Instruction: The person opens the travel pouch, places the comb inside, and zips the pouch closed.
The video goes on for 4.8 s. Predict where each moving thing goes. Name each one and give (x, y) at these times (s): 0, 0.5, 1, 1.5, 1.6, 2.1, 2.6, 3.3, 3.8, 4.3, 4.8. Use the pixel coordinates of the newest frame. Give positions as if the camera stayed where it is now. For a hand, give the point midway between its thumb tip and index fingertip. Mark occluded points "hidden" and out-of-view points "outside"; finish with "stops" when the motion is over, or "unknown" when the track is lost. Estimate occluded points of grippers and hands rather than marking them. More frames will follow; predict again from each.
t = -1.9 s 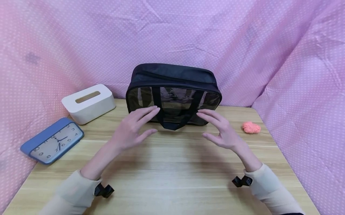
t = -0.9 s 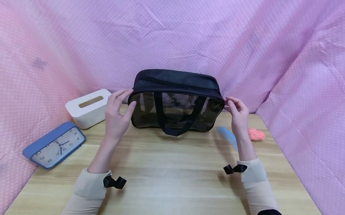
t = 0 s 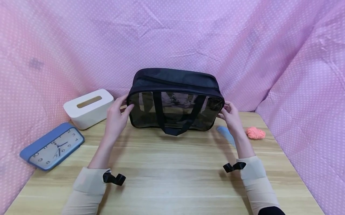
right hand: (219, 105) (218, 107) (221, 106) (224, 102) (224, 100) (226, 91) (221, 81) (201, 73) (188, 68) (170, 65) (153, 64)

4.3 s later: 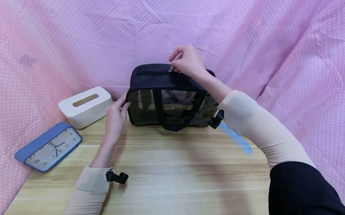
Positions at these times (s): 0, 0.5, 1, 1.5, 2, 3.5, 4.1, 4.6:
right hand: (170, 61) (152, 60) (136, 64) (132, 65) (144, 60) (239, 99) (232, 114) (226, 124)

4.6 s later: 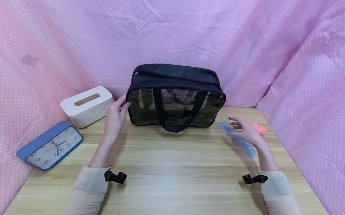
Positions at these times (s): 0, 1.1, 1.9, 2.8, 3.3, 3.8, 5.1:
light blue comb: (238, 138) (238, 138) (239, 139) (240, 137) (241, 129) (252, 109) (221, 50)
left hand: (127, 97) (139, 73) (150, 75) (151, 78) unknown
right hand: (228, 125) (233, 137) (236, 139) (237, 137) (239, 129) (250, 110) (224, 50)

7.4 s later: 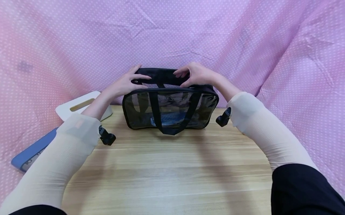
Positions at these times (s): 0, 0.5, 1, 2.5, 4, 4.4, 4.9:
left hand: (146, 82) (127, 74) (124, 94) (127, 101) stops
right hand: (176, 79) (163, 72) (138, 70) (124, 75) (146, 76) (154, 75) (163, 73)

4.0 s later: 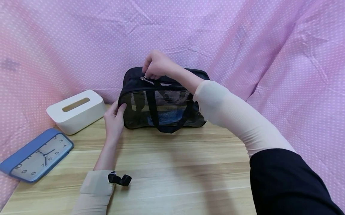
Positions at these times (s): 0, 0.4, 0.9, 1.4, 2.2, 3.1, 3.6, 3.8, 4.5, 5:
right hand: (142, 73) (150, 72) (160, 71) (169, 69) (189, 71) (206, 75) (211, 78) (213, 79) (216, 91) (213, 97)

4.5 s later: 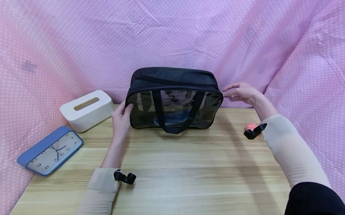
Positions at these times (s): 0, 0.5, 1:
right hand: (223, 92) (220, 99) (220, 102)

